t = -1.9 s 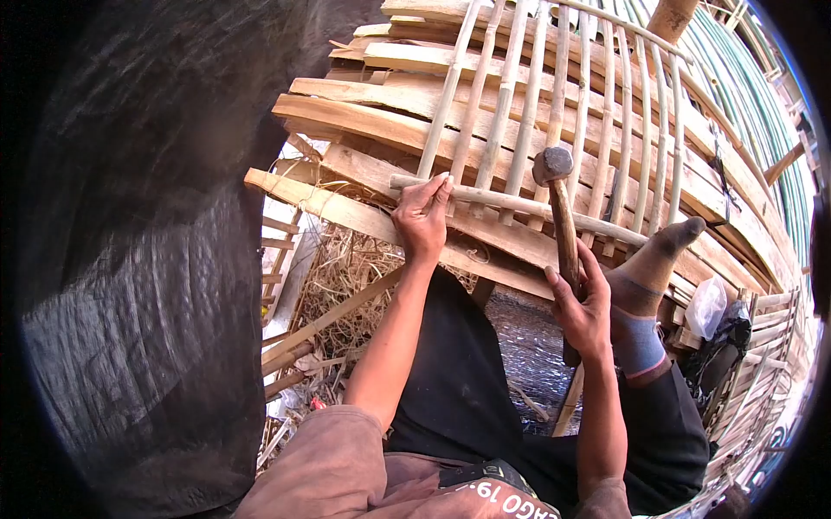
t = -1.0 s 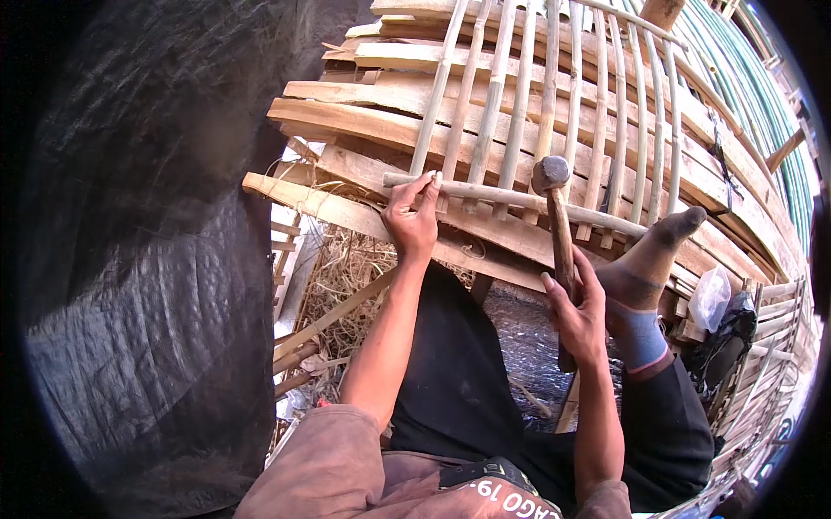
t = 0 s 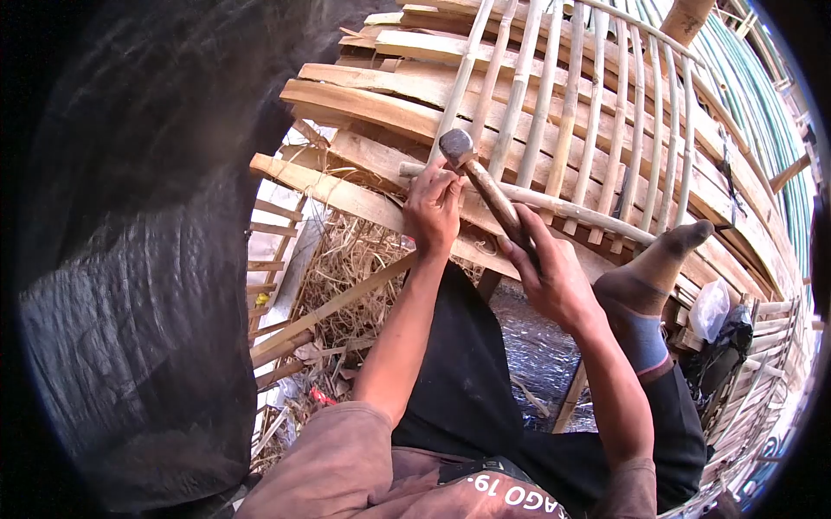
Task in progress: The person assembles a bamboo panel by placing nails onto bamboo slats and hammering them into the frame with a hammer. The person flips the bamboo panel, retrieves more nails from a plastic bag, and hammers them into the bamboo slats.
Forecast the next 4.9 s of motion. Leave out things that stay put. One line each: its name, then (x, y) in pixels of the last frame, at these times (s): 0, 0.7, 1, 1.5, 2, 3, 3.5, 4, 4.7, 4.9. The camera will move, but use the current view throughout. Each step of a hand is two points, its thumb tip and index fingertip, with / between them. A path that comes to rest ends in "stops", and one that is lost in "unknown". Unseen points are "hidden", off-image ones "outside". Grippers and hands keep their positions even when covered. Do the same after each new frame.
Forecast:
hammer with wooden handle: (491, 192) (510, 184) (511, 188) (494, 194) (535, 183) (608, 210) (707, 233) (756, 320) (685, 205) (610, 178)
bamboo slat panel: (571, 104) (571, 104) (571, 104) (571, 104) (571, 107) (602, 99) (597, 103) (596, 103) (594, 96) (594, 96)
small metal nail: (460, 172) (461, 173) (462, 173) (462, 175) (462, 176) (488, 135) (493, 113) (498, 123) (490, 126) (484, 134)
left hand: (460, 179)/(452, 172) (461, 176)/(455, 168) (462, 178)/(455, 171) (460, 179)/(455, 172) (460, 180)/(454, 174) (490, 141)/(482, 139) (494, 117)/(489, 114) (499, 126)/(492, 123) (492, 134)/(483, 130) (486, 139)/(478, 135)
right hand: (508, 244)/(516, 205) (520, 234)/(531, 196) (520, 237)/(530, 199) (505, 244)/(516, 207) (529, 237)/(545, 213) (587, 251)/(596, 239) (665, 282)/(672, 260) (731, 394)/(738, 328) (653, 255)/(662, 222) (595, 226)/(599, 199)

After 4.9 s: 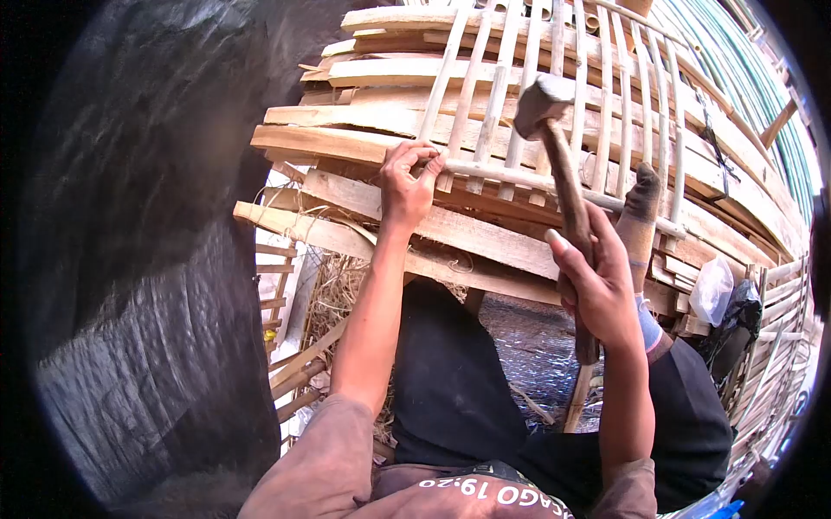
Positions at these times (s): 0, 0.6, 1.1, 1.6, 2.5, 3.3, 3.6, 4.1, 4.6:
hammer with wooden handle: (566, 182) (506, 160) (469, 162) (466, 168) (466, 147) (467, 179) (470, 161) (505, 156) (470, 161)
left hand: (443, 158)/(435, 155) (446, 157)/(439, 155) (447, 159)/(439, 155) (448, 158)/(440, 156) (449, 160)/(440, 159) (450, 163)/(440, 162) (452, 162)/(443, 162) (417, 163)/(425, 140) (402, 116)/(404, 101)
right hand: (552, 238)/(559, 205) (505, 214)/(515, 188) (479, 220)/(488, 190) (481, 221)/(486, 186) (480, 218)/(484, 176) (480, 226)/(482, 192) (481, 225)/(487, 189) (502, 220)/(514, 190) (489, 213)/(496, 188)

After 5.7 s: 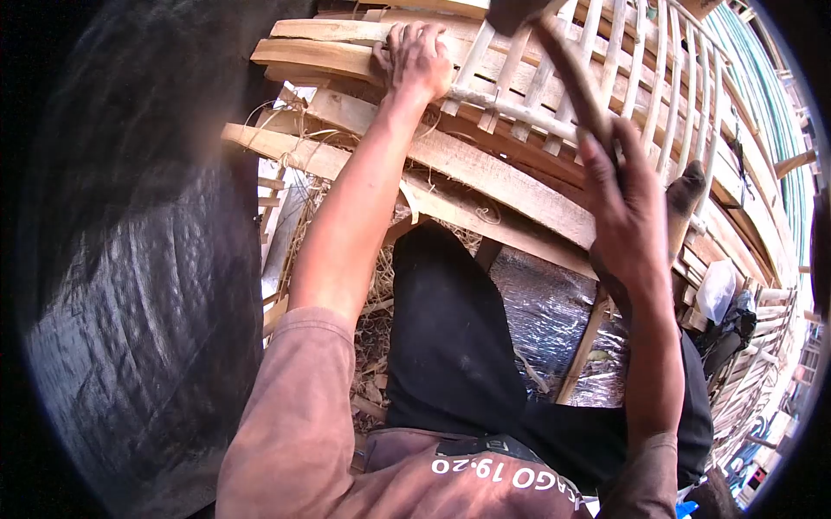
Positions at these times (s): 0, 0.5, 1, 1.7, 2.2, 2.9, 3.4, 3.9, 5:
hammer with wooden handle: (569, 71) (578, 73) (655, 67) (544, 101) (579, 102) (532, 132) (530, 135) (530, 130) (605, 260)
bamboo slat panel: (610, 58) (610, 58) (610, 58) (610, 58) (610, 58) (610, 58) (610, 58) (610, 58) (643, 41)
left hand: (435, 43)/(438, 28) (435, 44)/(439, 28) (436, 43)/(440, 28) (437, 41)/(441, 25) (436, 43)/(440, 30) (434, 44)/(438, 31) (431, 43)/(436, 28) (435, 39)/(436, 25) (477, 12)/outside
right hand: (584, 142)/(587, 145) (582, 142)/(588, 139) (623, 126)/(612, 118) (561, 162)/(572, 152) (581, 166)/(590, 160) (546, 173)/(559, 163) (538, 181)/(552, 170) (537, 182)/(551, 173) (591, 304)/(595, 289)

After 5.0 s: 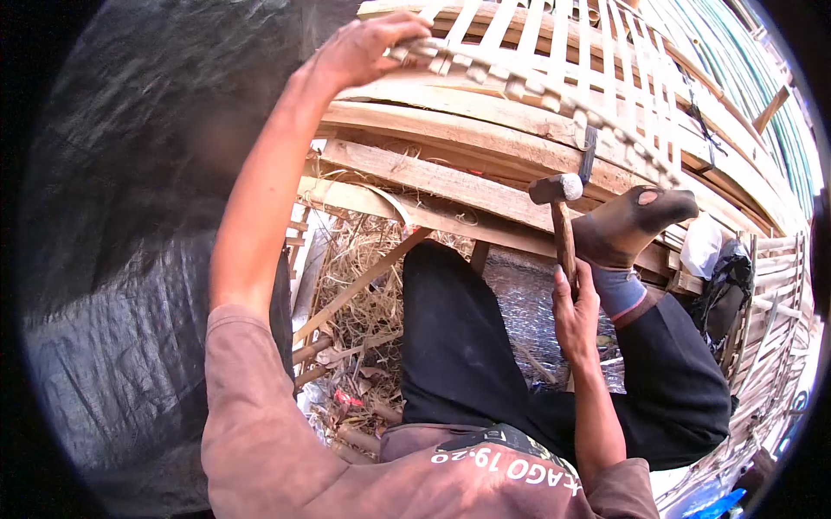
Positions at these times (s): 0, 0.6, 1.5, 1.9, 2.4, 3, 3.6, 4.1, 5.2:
hammer with wooden handle: (564, 234) (553, 251) (551, 254) (550, 253) (560, 274) (564, 152) (547, 157) (552, 180) (538, 169)
bamboo slat panel: (565, 45) outside outside outside (601, 71) (589, 78) (590, 78) (591, 79) (585, 89)
left hand: (418, 66)/(429, 32) outside outside outside (468, 139)/(489, 77) (492, 143)/(477, 98) (477, 143)/(472, 92) (480, 164)/(485, 108) (461, 108)/(464, 91)
right hand: (557, 272)/(562, 262) (550, 288)/(557, 273) (550, 290)/(556, 280) (549, 291)/(553, 281) (553, 309)/(562, 290) (574, 206)/(582, 190) (554, 207)/(566, 197) (555, 231)/(568, 219) (541, 207)/(554, 197)

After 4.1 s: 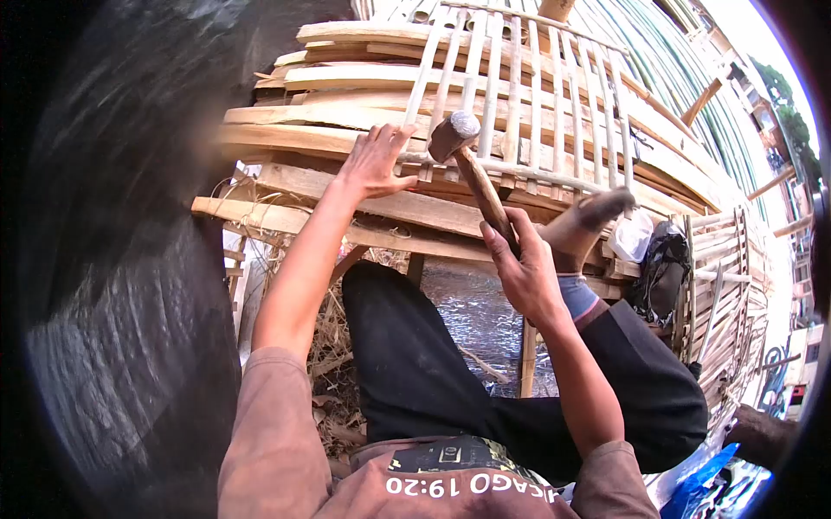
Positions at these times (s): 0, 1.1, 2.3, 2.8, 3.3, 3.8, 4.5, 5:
hammer with wooden handle: (479, 184) (466, 178) (472, 167) (439, 193) (418, 199) (428, 171) (470, 146) (464, 143)
bamboo slat panel: (515, 91) (510, 101) (508, 111) stops
left hand: (411, 180)/(414, 126) (391, 127)/(395, 110) (387, 126)/(394, 109) (382, 127)/(391, 106) (383, 133)/(395, 110) (393, 131)/(396, 110) (383, 128)/(392, 112) (390, 125)/(390, 104)
right hand: (486, 230)/(497, 219) (471, 213)/(483, 202) (477, 210)/(488, 193) (465, 222)/(467, 196) (457, 229)/(454, 198) (447, 209)/(456, 185) (483, 177)/(489, 177) (465, 185)/(475, 177)

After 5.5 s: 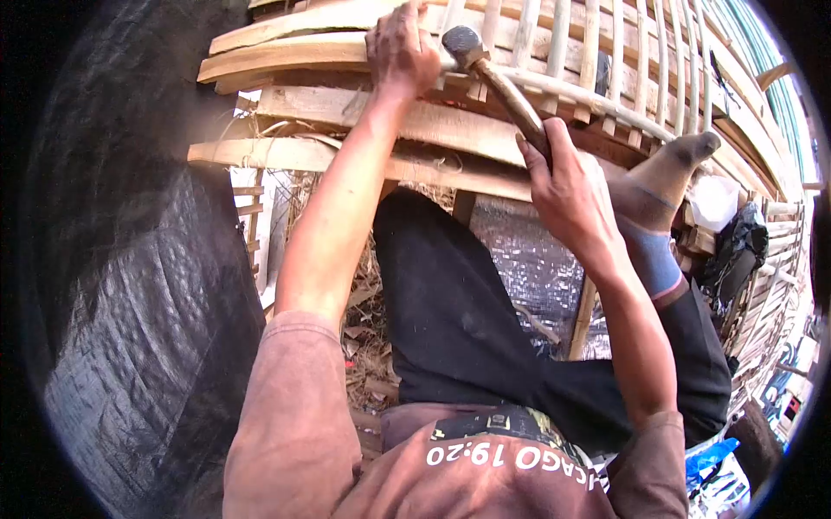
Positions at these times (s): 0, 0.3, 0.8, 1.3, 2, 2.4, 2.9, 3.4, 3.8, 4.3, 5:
hammer with wooden handle: (506, 93) (515, 94) (640, 205) (652, 232) (644, 237) (640, 243) (625, 248) (639, 250) (628, 252) (606, 251) (577, 247)
bamboo slat panel: (592, 19) (592, 19) (598, 7) outside hidden hidden (685, 11) (687, 25) (672, 32) (622, 24) (643, 31)
left hand: (417, 24)/outside (420, 25)/(424, 2) (467, 105)/(477, 55) outside unknown
right hand: (525, 141)/(545, 137) (528, 143)/(544, 139) (622, 248)/(614, 247) (628, 291)/(618, 282) (624, 293)/(617, 280) (623, 297)/(615, 286) (611, 300)/(608, 286) (623, 302)/(618, 285) (614, 303)/(608, 285) (592, 302)/(589, 287) (572, 292)/(576, 276)

